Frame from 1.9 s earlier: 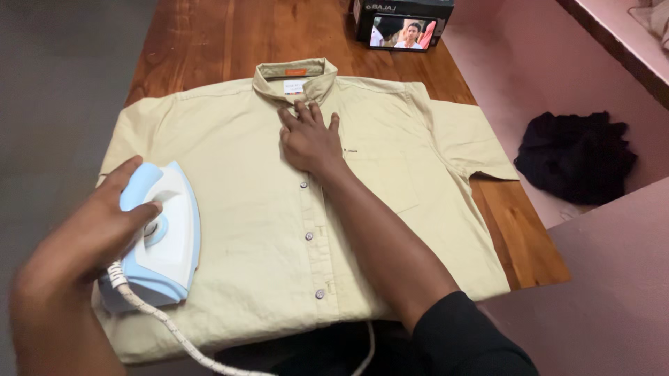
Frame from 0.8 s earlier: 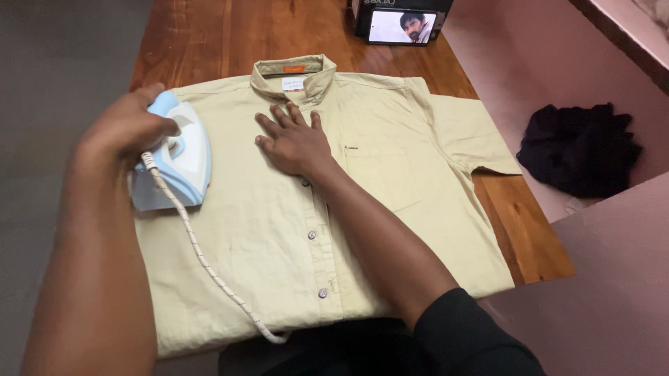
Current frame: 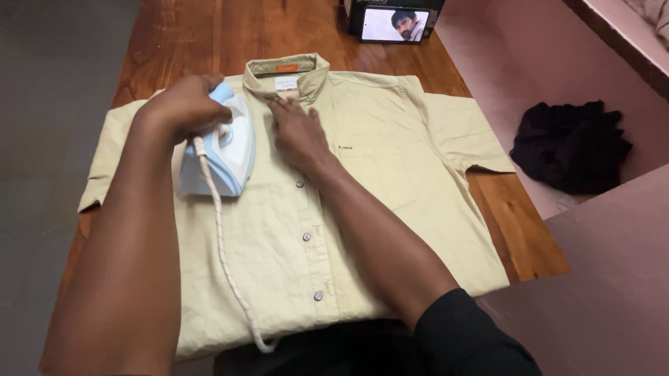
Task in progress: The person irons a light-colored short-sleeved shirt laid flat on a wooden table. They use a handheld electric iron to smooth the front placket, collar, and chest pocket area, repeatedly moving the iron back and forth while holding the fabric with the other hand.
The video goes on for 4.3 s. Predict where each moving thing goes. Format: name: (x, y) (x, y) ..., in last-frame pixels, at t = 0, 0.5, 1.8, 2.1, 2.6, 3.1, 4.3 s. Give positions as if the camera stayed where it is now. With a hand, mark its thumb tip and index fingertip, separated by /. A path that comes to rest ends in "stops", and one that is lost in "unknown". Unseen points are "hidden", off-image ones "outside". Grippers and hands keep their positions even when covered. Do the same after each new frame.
blue and white electric iron: (221, 144) (255, 170) (273, 301) (200, 326) (117, 354) (158, 244) (183, 233)
left hand: (229, 117)/(225, 89) (263, 138)/(249, 114) (277, 285)/(272, 225) (193, 315)/(184, 258) (109, 349)/(109, 278) (159, 213)/(152, 168) (193, 204)/(184, 174)
right hand: (279, 122)/(270, 101) (283, 128)/(274, 107) (254, 157)/(271, 132) (253, 163)/(271, 136) (254, 164)/(271, 135) (253, 162)/(270, 133) (255, 161)/(247, 136)

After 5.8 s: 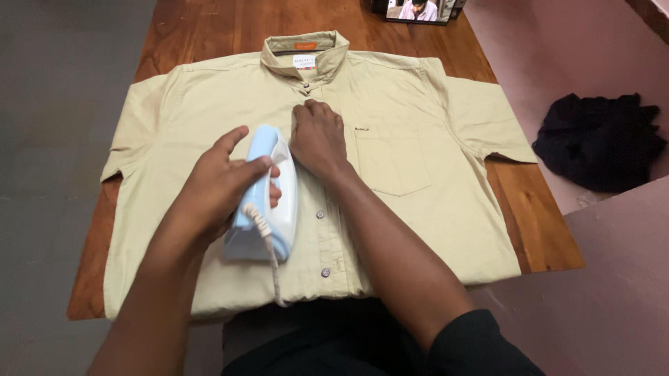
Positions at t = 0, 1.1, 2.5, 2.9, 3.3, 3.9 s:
blue and white electric iron: (264, 195) (253, 144) (247, 124) (247, 122) (198, 122) (218, 121)
left hand: (267, 162)/(246, 129) (264, 107)/(273, 99) (258, 82)/(258, 85) (253, 81)/(255, 86) (197, 79)/(199, 87) (221, 81)/(224, 85)
right hand: (298, 126)/(297, 110) (293, 129)/(298, 103) (303, 128)/(312, 89) (285, 104)/(284, 78) (286, 108)/(287, 84) (286, 108)/(287, 84)

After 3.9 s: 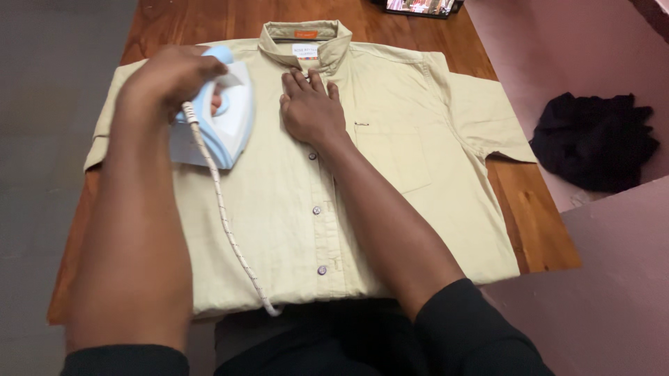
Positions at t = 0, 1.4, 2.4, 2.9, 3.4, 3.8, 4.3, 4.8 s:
blue and white electric iron: (215, 109) (250, 161) (250, 161) (199, 139) (207, 128) (216, 113) (266, 117) (259, 123)
left hand: (219, 67)/(222, 71) (249, 146)/(202, 90) (280, 113)/(221, 29) (197, 108)/(173, 65) (212, 101)/(207, 63) (214, 86)/(212, 50) (263, 89)/(264, 92) (223, 98)/(220, 84)
right hand: (286, 98)/(287, 73) (288, 95)/(292, 69) (289, 96)/(293, 71) (288, 97)/(292, 70) (288, 96)/(291, 71) (288, 97)/(291, 72) (302, 90)/(292, 66) (229, 82)/(241, 53)

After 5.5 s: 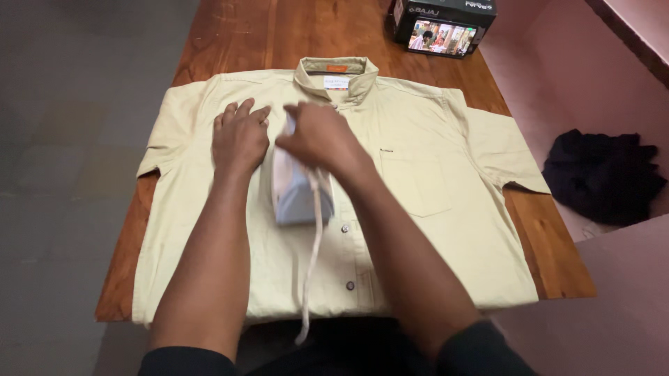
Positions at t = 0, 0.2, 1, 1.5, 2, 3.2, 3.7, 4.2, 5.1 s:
blue and white electric iron: (301, 170) (301, 203) (296, 241) (301, 242) (196, 303) (273, 193) (295, 249) (283, 180) (250, 167)
left hand: (265, 123)/(267, 107) (270, 122)/(266, 108) (265, 103)/(263, 92) (310, 146)/(307, 190) (168, 207)/(187, 242) (291, 149)/(273, 116) (323, 224)/(331, 176) (283, 138)/(278, 121) (247, 138)/(236, 104)
right hand: (283, 138)/(287, 107) (283, 172)/(288, 136) (274, 210)/(273, 177) (297, 143)/(312, 117) (298, 143)/(310, 119) (320, 132)/(311, 122) (326, 129)/(314, 119) (331, 131)/(313, 117) (306, 139)/(317, 117)

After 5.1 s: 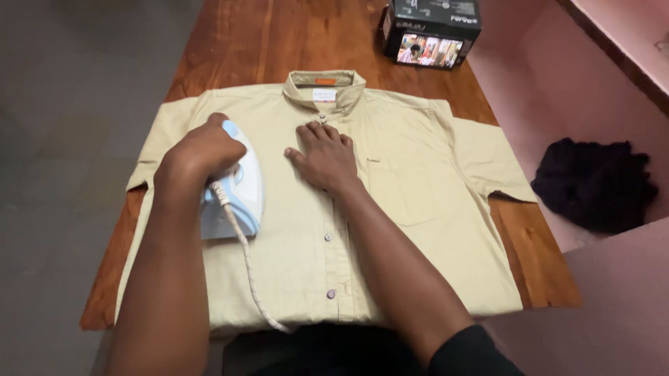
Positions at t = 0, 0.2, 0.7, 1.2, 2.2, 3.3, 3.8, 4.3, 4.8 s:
blue and white electric iron: (233, 182) (247, 194) (256, 165) (276, 146) (193, 181) (242, 158) (264, 183) (256, 296) (244, 345)
left hand: (229, 153)/(219, 119) (262, 163)/(252, 129) (255, 133)/(258, 107) (278, 114)/(282, 107) (177, 146)/(168, 133) (245, 126)/(240, 117) (277, 150)/(278, 129) (267, 285)/(307, 237) (241, 344)/(294, 305)
right hand: (289, 152)/(302, 129) (292, 150)/(299, 128) (300, 149)/(303, 136) (305, 144)/(309, 122) (295, 145)/(301, 123) (296, 145)/(301, 122) (300, 139)/(298, 119) stops

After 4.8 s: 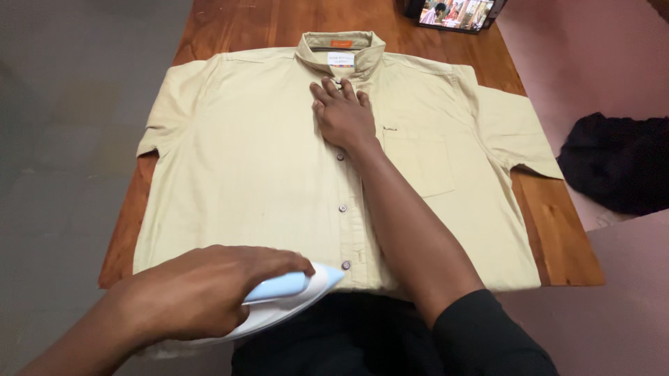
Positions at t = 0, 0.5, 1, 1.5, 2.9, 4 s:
blue and white electric iron: (259, 300) (279, 243) (268, 259) (237, 296) (231, 134) (260, 99)
left hand: (256, 299)/(308, 265) (282, 235)/(335, 194) (261, 257)/(322, 222) (229, 292)/(288, 258) (238, 73)/(212, 77) (272, 58)/(270, 73)

